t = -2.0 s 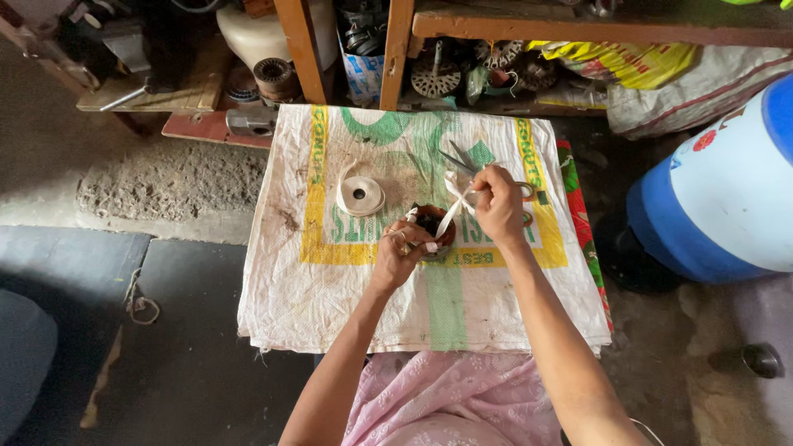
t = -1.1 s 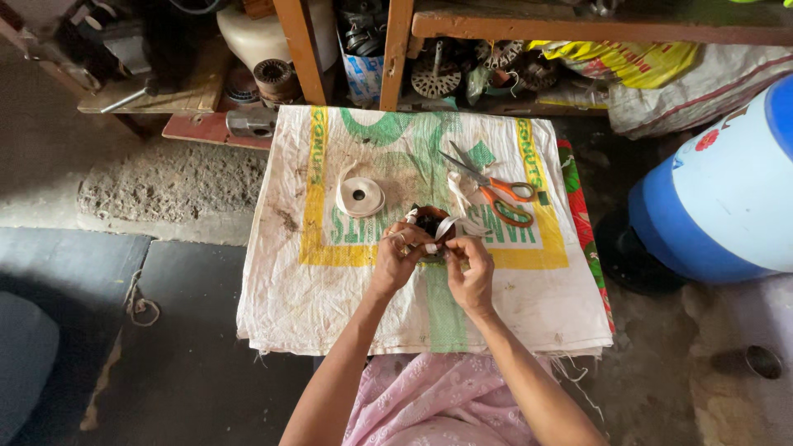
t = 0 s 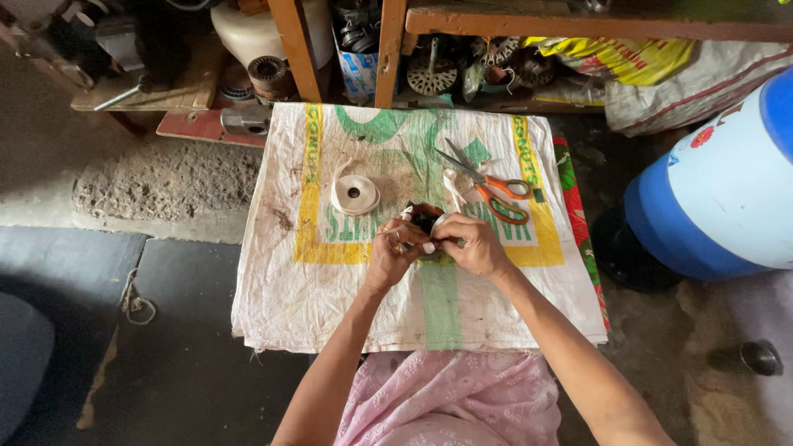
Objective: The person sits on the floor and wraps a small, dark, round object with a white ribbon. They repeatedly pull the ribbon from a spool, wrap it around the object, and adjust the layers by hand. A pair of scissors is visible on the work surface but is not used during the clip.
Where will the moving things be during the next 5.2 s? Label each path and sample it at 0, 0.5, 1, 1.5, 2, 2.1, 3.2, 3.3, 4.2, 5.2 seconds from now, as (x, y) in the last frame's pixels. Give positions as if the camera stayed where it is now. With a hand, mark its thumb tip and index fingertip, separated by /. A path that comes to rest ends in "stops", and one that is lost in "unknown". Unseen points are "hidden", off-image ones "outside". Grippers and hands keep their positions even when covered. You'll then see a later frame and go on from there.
right hand: (440, 243)/(436, 238) (440, 244)/(436, 238) (440, 247)/(438, 240) (433, 256)/(440, 254) (433, 256)/(440, 266) (428, 257)/(435, 268) (425, 259)/(433, 260) (426, 260)/(431, 262) (427, 265)/(424, 264) (427, 262)/(443, 267)

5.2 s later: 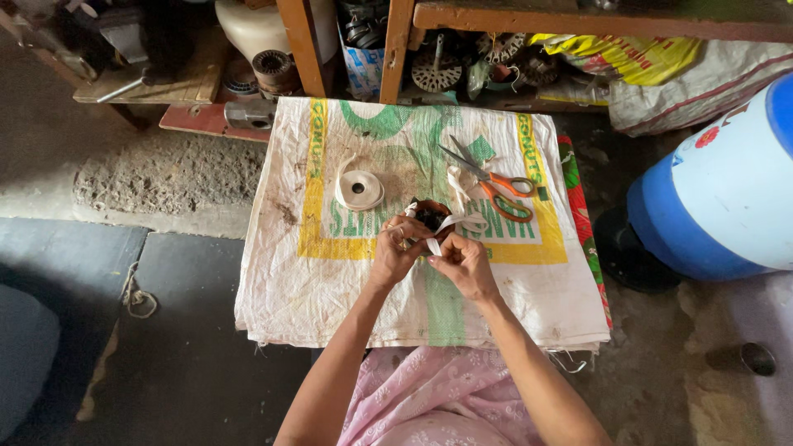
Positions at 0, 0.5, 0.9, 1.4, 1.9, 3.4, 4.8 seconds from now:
white ribbon strip: (446, 223) (446, 223) (446, 223) (447, 222) (447, 223) (432, 243) (428, 216)
right hand: (430, 258)/(446, 263) (432, 259)/(443, 256) (430, 261)/(438, 257) (440, 259)/(436, 250) (439, 263)/(441, 256) (429, 213)/(423, 208) (427, 185)/(428, 191)

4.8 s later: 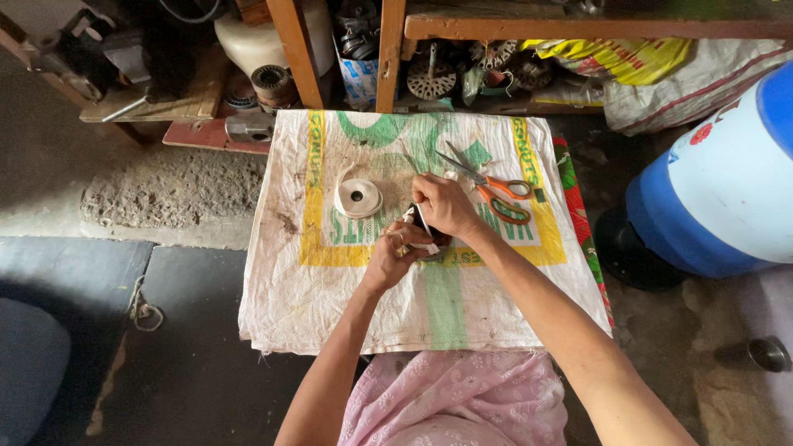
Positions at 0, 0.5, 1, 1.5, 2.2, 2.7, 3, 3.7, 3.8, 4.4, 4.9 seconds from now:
white ribbon strip: (424, 222) (426, 216) (431, 214) (429, 218) (415, 216) (430, 216) (425, 214) (427, 215) (428, 214) (421, 208) (420, 200)
left hand: (425, 254)/(430, 238) (433, 252)/(431, 240) (435, 238)/(427, 226) (434, 221)/(438, 217) (406, 194)/(406, 191) (416, 208)/(402, 183) (433, 232)/(423, 209) (427, 213)/(423, 214) (429, 209)/(426, 212) (423, 184)/(419, 187) (409, 171)/(397, 164)
right hand: (422, 191)/(423, 197) (426, 185)/(425, 184) (441, 186)/(431, 191) (429, 196)/(427, 194) (415, 233)/(423, 226) (426, 214)/(429, 215) (422, 218)/(425, 221) (428, 234)/(433, 203) (426, 234)/(434, 203) (426, 233)/(421, 222) (424, 230)/(427, 225)

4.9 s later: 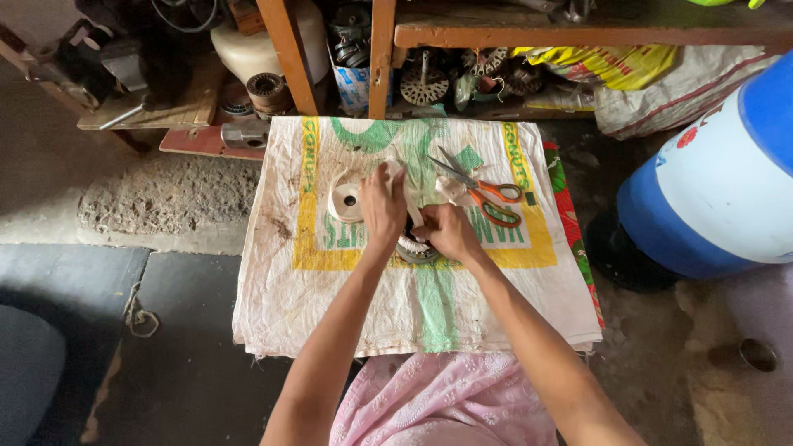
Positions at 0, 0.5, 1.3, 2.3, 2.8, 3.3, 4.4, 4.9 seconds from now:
white ribbon strip: (411, 203) (407, 213) (407, 210) (410, 214) (412, 212) (411, 215) (422, 217) (466, 249)
left hand: (401, 174)/(389, 168) (415, 254)/(416, 241) (420, 250)/(418, 240) (424, 251)/(419, 247) (421, 253)/(418, 253) (426, 250)/(409, 234) (414, 244)/(413, 243) (416, 242)/(412, 241)
right hand: (415, 233)/(419, 228) (411, 224)/(422, 225) (412, 224)/(421, 227) (416, 223)/(422, 226) (419, 225)/(425, 229) (419, 232)/(423, 231) (419, 238)/(424, 239) (516, 226)/(507, 234)

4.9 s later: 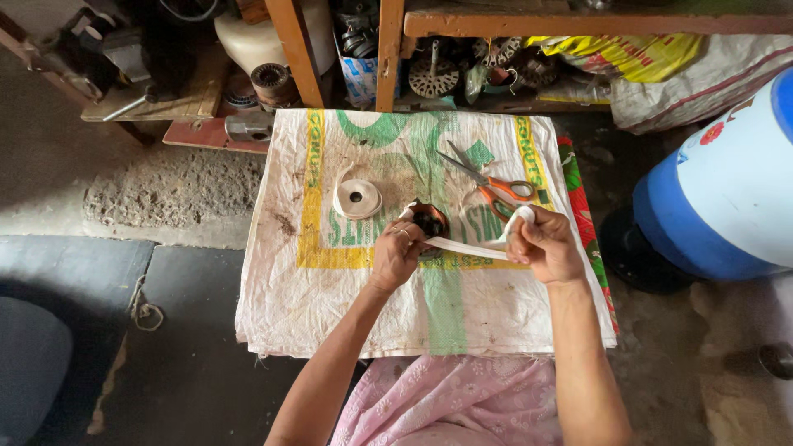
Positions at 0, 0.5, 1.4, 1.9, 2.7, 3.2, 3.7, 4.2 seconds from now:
white ribbon strip: (477, 250) (467, 282) (464, 275) (435, 260) (430, 255) (436, 254) (434, 255) (431, 248)
right hand: (530, 228)/(519, 236) (511, 248)/(530, 232) (470, 226)/(469, 226) (441, 269)/(441, 265) (424, 281)/(420, 277) (447, 262)/(445, 262) (435, 273)/(434, 271) (432, 260)/(433, 259)

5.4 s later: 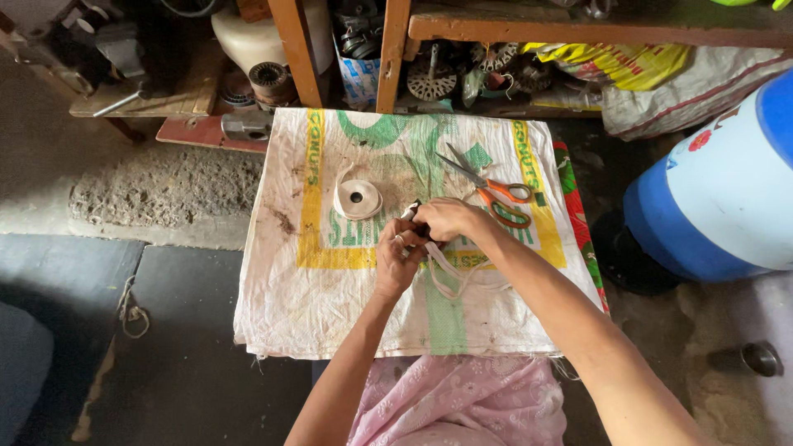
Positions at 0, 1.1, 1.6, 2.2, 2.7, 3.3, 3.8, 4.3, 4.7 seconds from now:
white ribbon strip: (454, 275) (457, 261) (488, 188) (489, 208) (444, 228) (442, 231) (445, 227) (435, 239) (433, 217)
right hand: (436, 233)/(424, 229) (443, 172)/(442, 174) (578, 109)/(586, 110) (586, 165)/(588, 163) (436, 255)/(443, 250) (444, 249)/(445, 247) (458, 231)/(462, 234) (434, 219)/(438, 218) (438, 183)/(441, 184)

